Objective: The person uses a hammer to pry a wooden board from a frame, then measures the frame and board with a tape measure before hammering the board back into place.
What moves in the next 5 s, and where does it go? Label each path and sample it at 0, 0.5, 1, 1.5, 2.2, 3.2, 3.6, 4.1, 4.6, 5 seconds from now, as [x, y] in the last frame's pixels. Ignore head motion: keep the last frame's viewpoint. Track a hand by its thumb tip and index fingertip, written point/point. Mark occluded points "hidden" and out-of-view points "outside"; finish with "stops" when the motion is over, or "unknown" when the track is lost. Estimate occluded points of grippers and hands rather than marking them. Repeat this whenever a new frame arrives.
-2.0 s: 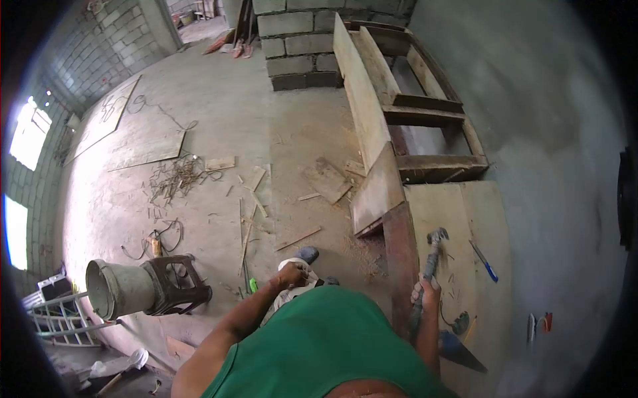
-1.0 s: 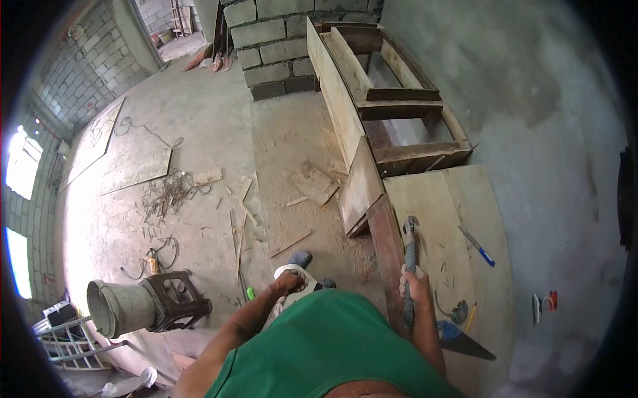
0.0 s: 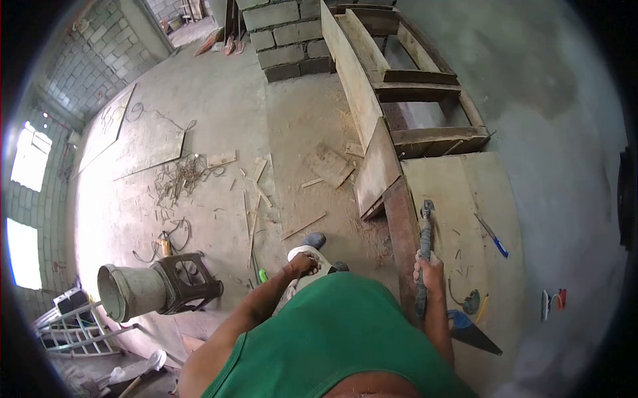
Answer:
claw hammer with grey wrapped handle: [425, 249] [424, 248] [422, 248] [423, 248] [433, 198] [426, 135] [437, 139] [449, 136] [415, 95] [380, 64]
left hand: [318, 260]/[319, 260] [315, 258]/[318, 261] [314, 258]/[315, 262] [317, 255]/[319, 257] [304, 242]/[304, 244] [316, 134]/[317, 134] [342, 96]/[343, 96] [364, 96]/[361, 93] [336, 85]/[337, 84] [311, 64]/[312, 63]
right hand: [419, 254]/[419, 252] [418, 254]/[418, 253] [416, 256]/[416, 253] [417, 255]/[416, 253] [425, 198]/[425, 199] [421, 132]/[422, 139] [430, 138]/[432, 142] [442, 136]/[442, 140] [409, 97]/[409, 100] [375, 67]/[375, 69]

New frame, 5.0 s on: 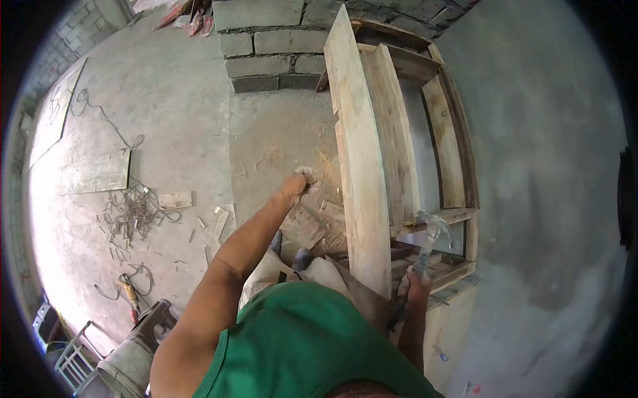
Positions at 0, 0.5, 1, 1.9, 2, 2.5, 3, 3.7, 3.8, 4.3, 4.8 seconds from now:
claw hammer with grey wrapped handle: [420, 263] [430, 230] [433, 194] [410, 85] [400, 72] [364, 39] [350, 41] [335, 41] stops
left hand: [314, 174]/[314, 170] [322, 128]/[322, 127] [337, 79]/[340, 79] [344, 66]/[345, 66] [344, 66]/[345, 66] [341, 62]/[343, 61] [341, 60]/[342, 59] [342, 64]/[343, 62] [341, 63]/[343, 62] [372, 87]/[347, 78] [367, 87]/[344, 76]
right hand: [412, 267]/[411, 268] [424, 233]/[422, 234] [423, 202]/[422, 205] [407, 89]/[415, 82] [397, 74]/[403, 67] [362, 41]/[365, 33] [350, 41]/[349, 35] [338, 41]/[339, 39] [338, 42]/[340, 40] [335, 38]/[330, 34] [333, 37]/[333, 39]

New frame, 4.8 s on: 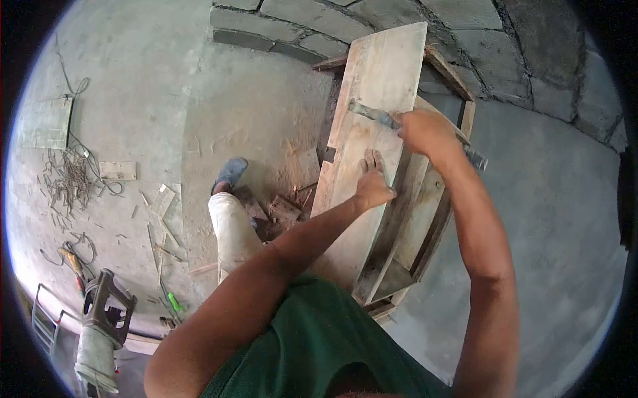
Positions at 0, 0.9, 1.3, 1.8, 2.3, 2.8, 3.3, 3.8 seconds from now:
claw hammer with grey wrapped handle: [401, 125] [399, 123] [372, 103] [373, 95] [377, 91] [450, 175] [397, 306] [359, 334]
left hand: [391, 187]/[372, 148] [394, 189]/[374, 148] [392, 189]/[374, 149] [391, 189]/[375, 149] [392, 189]/[376, 149] [395, 187]/[379, 149] [380, 248]/[361, 219] [371, 255]/[361, 242]
right hand: [402, 125]/[399, 118] [405, 125]/[395, 112] [380, 115]/[368, 82] [378, 111]/[366, 69] [381, 108]/[374, 71] [446, 185]/[456, 159] [396, 309]/[402, 297] [361, 336]/[363, 324]

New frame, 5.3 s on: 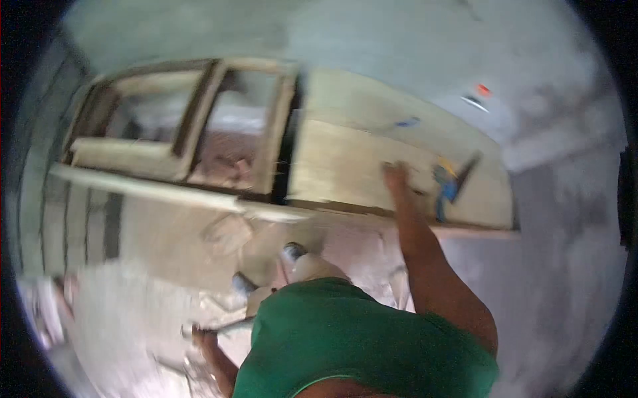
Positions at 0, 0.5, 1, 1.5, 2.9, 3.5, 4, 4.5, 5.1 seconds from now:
claw hammer with grey wrapped handle: [221, 328] [218, 313] [186, 285] [155, 291] [83, 166] [71, 192] [75, 201] [78, 205] [77, 208]
left hand: [197, 319]/[199, 315] [186, 302]/[191, 308] [157, 280]/[161, 279] [153, 298]/[161, 293] [95, 212]/[96, 209] [98, 188]/[97, 185] [97, 188]/[97, 186] [103, 186]/[103, 184] [115, 171]/[114, 188]
right hand: [388, 165]/[394, 161] [367, 149]/[367, 148] [176, 279]/[176, 277] [163, 295]/[166, 292] [83, 172]/[86, 169] [71, 196]/[67, 187] [76, 201]/[71, 198] [78, 204]/[76, 203] [76, 206]/[74, 206]

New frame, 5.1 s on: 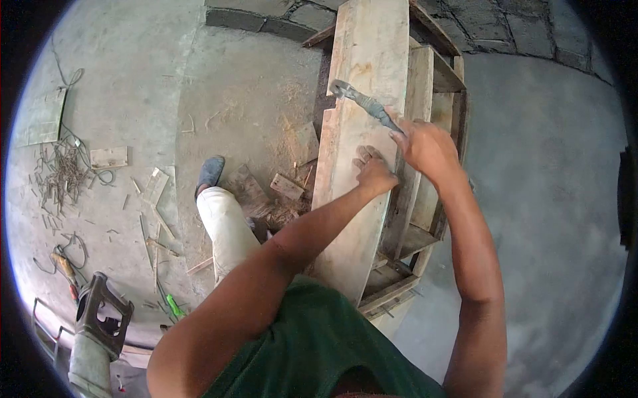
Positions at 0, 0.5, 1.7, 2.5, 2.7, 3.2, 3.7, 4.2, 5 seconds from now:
claw hammer with grey wrapped handle: [393, 125] [401, 126] [374, 97] [406, 124] [387, 109] [444, 215] [396, 317] [360, 351] [352, 348]
left hand: [395, 178]/[364, 145] [396, 180]/[365, 144] [395, 182]/[367, 146] [395, 177]/[364, 144] [395, 180]/[369, 143] [400, 180]/[384, 170] [390, 241]/[380, 220] [316, 273]/[307, 254] [223, 341]/[220, 336]
right hand: [401, 133]/[397, 113] [395, 128]/[392, 109] [377, 111]/[375, 82] [400, 129]/[394, 109] [390, 121]/[386, 99] [448, 224]/[457, 208] [398, 319]/[395, 317] [363, 351]/[360, 350] [360, 360]/[364, 358]

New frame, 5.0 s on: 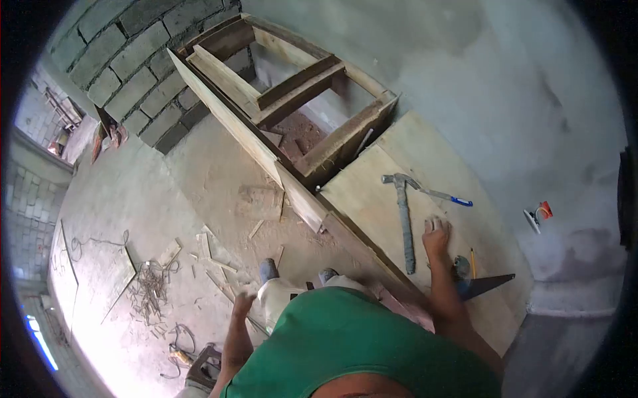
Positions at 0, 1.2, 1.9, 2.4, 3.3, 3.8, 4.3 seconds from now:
left hand: [255, 299]/[252, 295] [315, 317]/[307, 309] [310, 309]/[302, 310] [308, 305]/[302, 314] [313, 310]/[307, 308] [308, 307]/[298, 311] [308, 306]/[302, 314]

